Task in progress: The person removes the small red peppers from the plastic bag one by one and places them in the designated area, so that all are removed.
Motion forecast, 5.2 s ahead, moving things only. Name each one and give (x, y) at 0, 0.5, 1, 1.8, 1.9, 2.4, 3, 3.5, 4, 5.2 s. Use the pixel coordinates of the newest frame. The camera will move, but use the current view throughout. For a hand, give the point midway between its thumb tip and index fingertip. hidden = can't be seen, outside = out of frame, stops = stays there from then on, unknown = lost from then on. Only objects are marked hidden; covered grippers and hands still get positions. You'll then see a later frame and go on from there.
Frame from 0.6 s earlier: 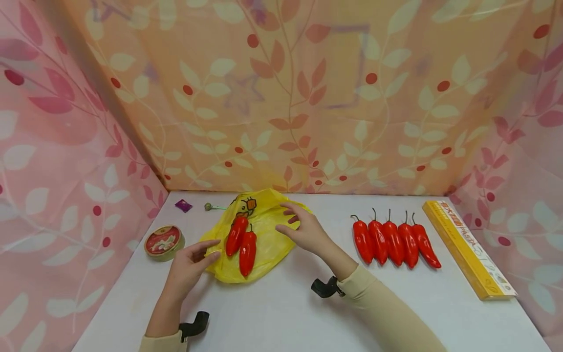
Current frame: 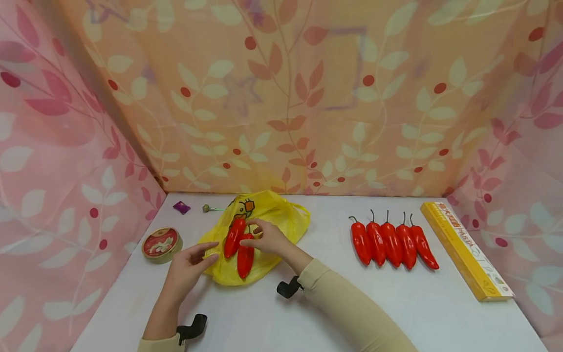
red pepper: (245, 256) (246, 255) (255, 246) (302, 239) (309, 237) (335, 237) (345, 242) stops
right hand: (241, 234) (239, 243) (245, 232) (294, 224) (301, 222) (329, 221) (340, 228) (342, 230) (340, 229) (275, 216)

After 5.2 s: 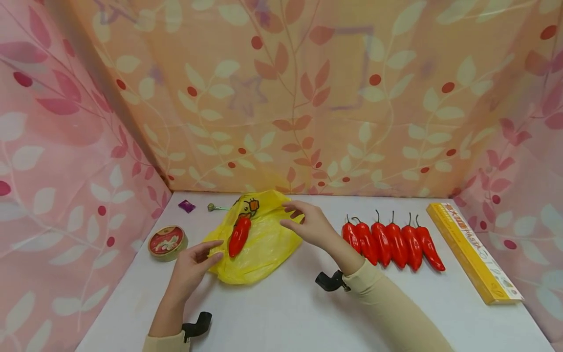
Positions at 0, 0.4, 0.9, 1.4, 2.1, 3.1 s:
red pepper: (239, 235) (239, 235) (239, 235) (241, 237) (258, 244) (326, 246)
right hand: (279, 215) (252, 212) (238, 221) (235, 225) (250, 230) (315, 231)

